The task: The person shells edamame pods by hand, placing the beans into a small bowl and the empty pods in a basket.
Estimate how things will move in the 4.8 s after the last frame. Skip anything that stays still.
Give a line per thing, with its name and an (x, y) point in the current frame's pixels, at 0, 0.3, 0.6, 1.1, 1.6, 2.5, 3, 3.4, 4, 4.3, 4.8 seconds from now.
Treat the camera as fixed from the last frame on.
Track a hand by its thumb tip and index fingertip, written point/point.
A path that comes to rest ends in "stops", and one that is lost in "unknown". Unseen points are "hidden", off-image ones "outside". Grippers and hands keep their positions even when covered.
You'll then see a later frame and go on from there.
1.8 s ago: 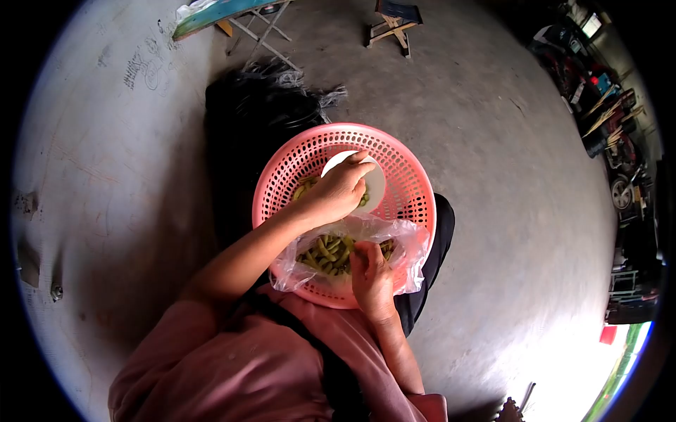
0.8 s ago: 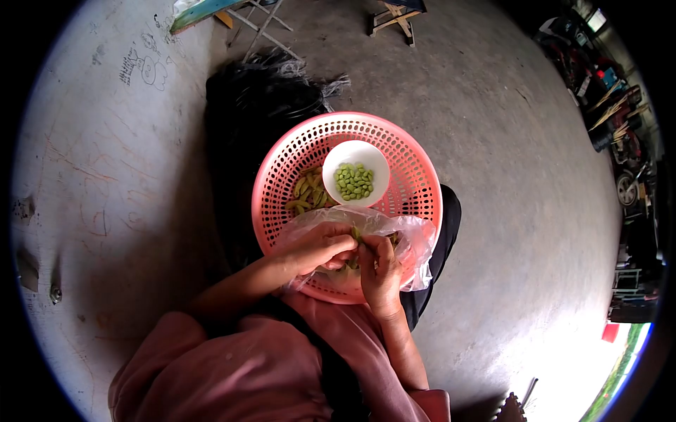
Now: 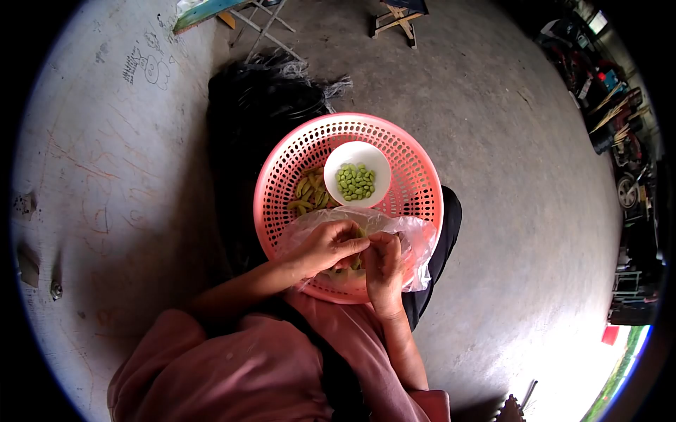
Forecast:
green edamame pod: (365, 235) (364, 237) (360, 236) (370, 246) (369, 238) (355, 241) (354, 241) (349, 244) stops
left hand: (366, 239)/(362, 246) (367, 247)/(364, 247) (359, 249)/(362, 243) (352, 237)/(357, 243) (362, 243)/(361, 243) (348, 239)/(350, 237) (370, 174)/(379, 174) (376, 168)/(386, 153) (349, 164)/(364, 148) (332, 166)/(347, 149) (282, 100)/(290, 97)
right hand: (367, 248)/(372, 238) (372, 246)/(371, 241) (365, 248)/(367, 239) (379, 245)/(377, 240) (356, 251)/(372, 226) (361, 248)/(361, 242) (355, 249)/(356, 244) stops

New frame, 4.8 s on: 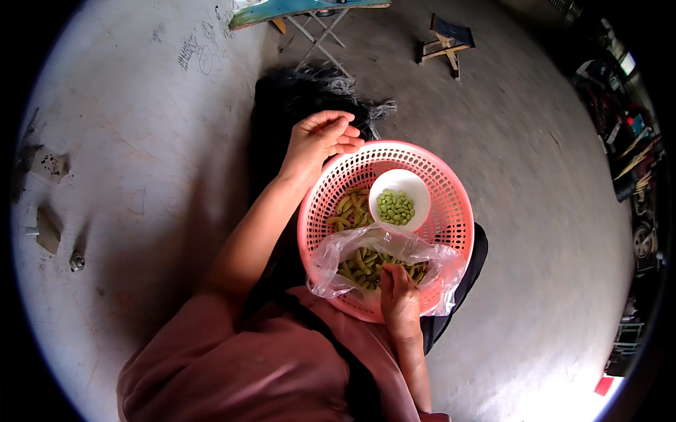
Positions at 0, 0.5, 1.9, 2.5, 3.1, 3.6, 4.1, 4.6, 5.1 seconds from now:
green edamame pod: (383, 267) (387, 266) (396, 265) (396, 264) (393, 263) (397, 265) (405, 268) stops
left hand: (346, 120)/(352, 119) (333, 129)/(341, 86) (392, 262)/(391, 269) (388, 269)/(382, 266) (387, 265)/(386, 271) (390, 270)/(385, 270) (407, 271)/(397, 273) (406, 274)/(399, 273) (399, 273)/(396, 268)
right hand: (385, 273)/(387, 269) (390, 273)/(391, 268) (398, 272)/(401, 265) (399, 270)/(396, 269) (393, 271)/(395, 268) (397, 268)/(392, 272) (404, 271)/(399, 278) (410, 269)/(405, 281) (412, 269)/(399, 273)

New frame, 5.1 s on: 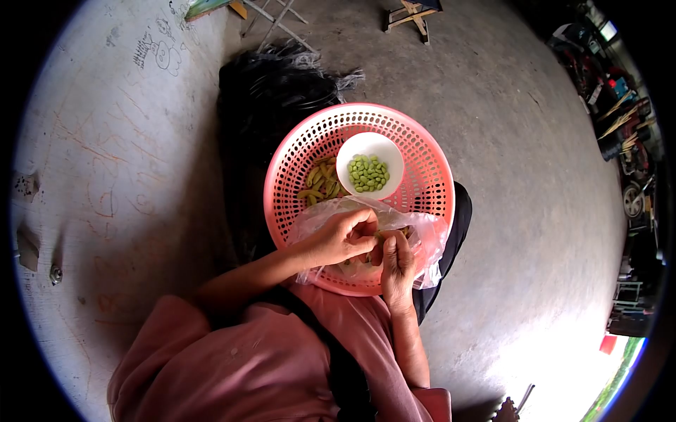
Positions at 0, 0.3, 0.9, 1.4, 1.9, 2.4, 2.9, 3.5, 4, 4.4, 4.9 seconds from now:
green edamame pod: (380, 236) (374, 234) (374, 177) hidden hidden hidden hidden hidden hidden hidden hidden
left hand: (376, 241)/(372, 235) (370, 242)/(368, 232) (369, 237)/(367, 246) (364, 224)/(365, 222) (389, 204)/(396, 207) (401, 164)/(419, 158) (368, 225)/(371, 219) (369, 223)/(371, 224) (360, 229)/(368, 228) (358, 230)/(367, 228) (372, 231)/(370, 230)
right hand: (389, 235)/(377, 241) (375, 242)/(370, 236) (374, 188)/(382, 171) (379, 242)/(381, 237) (367, 251)/(367, 238) (361, 251)/(364, 240) (379, 237)/(384, 224) (374, 236)/(377, 227) (371, 237)/(373, 228) (368, 239)/(371, 229) (374, 238)/(375, 232)

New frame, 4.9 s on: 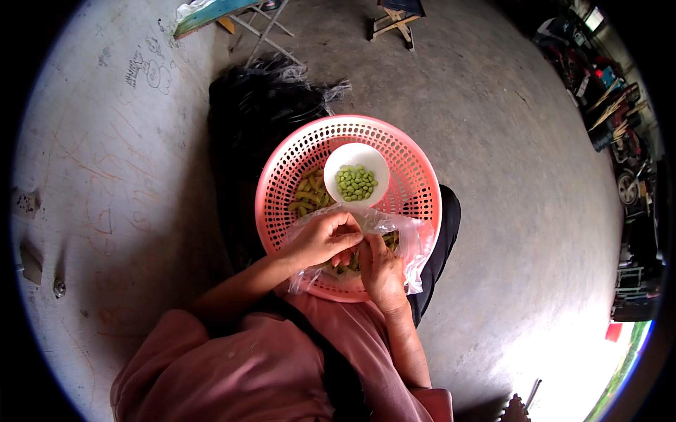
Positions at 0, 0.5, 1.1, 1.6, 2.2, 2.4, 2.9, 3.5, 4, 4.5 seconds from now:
left hand: (360, 238)/(358, 237) (347, 232)/(351, 229) (351, 232)/(355, 235) (351, 242)/(352, 249) (351, 242)/(344, 250) (350, 191)/(365, 195) (366, 167)/(375, 145) (356, 239)/(348, 245) stops

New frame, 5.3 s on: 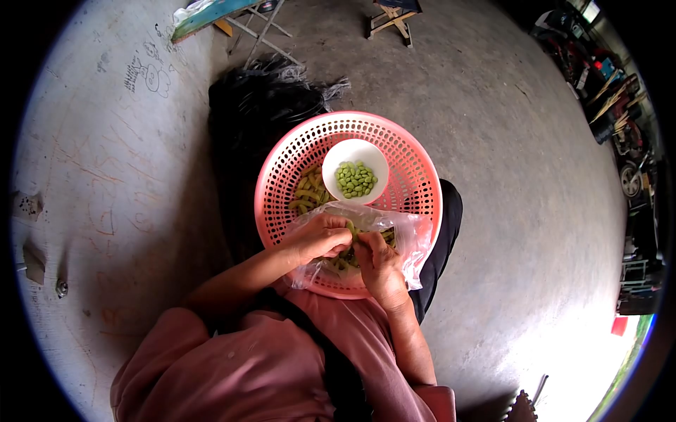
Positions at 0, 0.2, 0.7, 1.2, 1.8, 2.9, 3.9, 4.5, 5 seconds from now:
green edamame pod: (353, 230) (353, 231) (359, 230) (359, 231) (359, 233) (364, 224) (356, 226) (369, 221) (366, 229)
left hand: (348, 238)/(348, 244) (350, 240)/(350, 245) (354, 243)/(352, 249) (366, 239)/(355, 247) (367, 245)/(363, 243) (358, 233)/(360, 237) (354, 240)/(349, 248) (357, 230)/(359, 237) (360, 238)/(364, 245)
right hand: (358, 245)/(360, 238) (359, 246)/(361, 238) (364, 242)/(365, 235) (366, 242)/(366, 238) (369, 240)/(366, 241) (371, 240)/(371, 237) (361, 246)/(364, 245) (366, 239)/(369, 247) (355, 247)/(364, 255)

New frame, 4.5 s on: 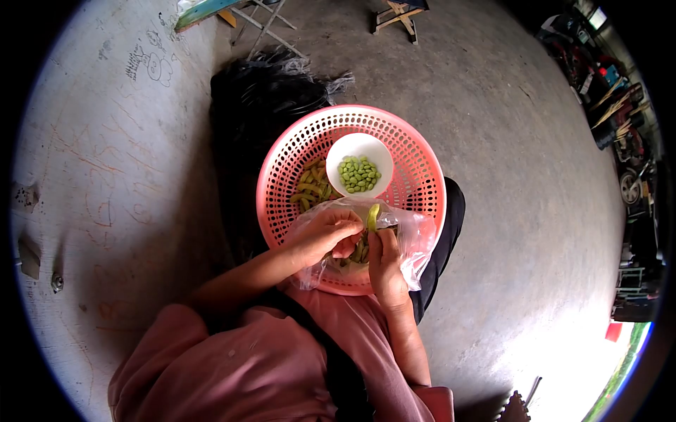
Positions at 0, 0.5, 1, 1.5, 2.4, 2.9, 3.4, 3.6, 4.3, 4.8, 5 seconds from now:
pink plastic colander basket: (351, 199) (351, 199) (351, 199) (351, 199) (351, 199) (351, 199) (351, 199) (351, 199) (351, 199) (359, 200) (365, 201)
green edamame pod: (373, 217) (370, 225) (373, 224) (367, 222) (376, 219) (356, 234) (370, 224) (408, 230) (318, 186) hidden hidden
left hand: (361, 225)/(363, 233) (363, 234)/(367, 241) (364, 233)/(371, 236) (360, 230)/(363, 233) (363, 222)/(364, 238) (358, 148)/(371, 148) (363, 203)/(366, 211) (362, 211)/(364, 222) (368, 235)/(355, 245) (342, 190)/(354, 194) (309, 128)/(323, 133)
right hand: (370, 236)/(372, 243) (358, 243)/(367, 252) (367, 242)/(369, 248) (361, 243)/(364, 246) (368, 243)/(374, 241) (348, 256)/(360, 259) (366, 247)/(370, 244) (386, 246)/(395, 244) (334, 190)/(338, 180) (435, 194)/(446, 177) (441, 198)/(451, 182)

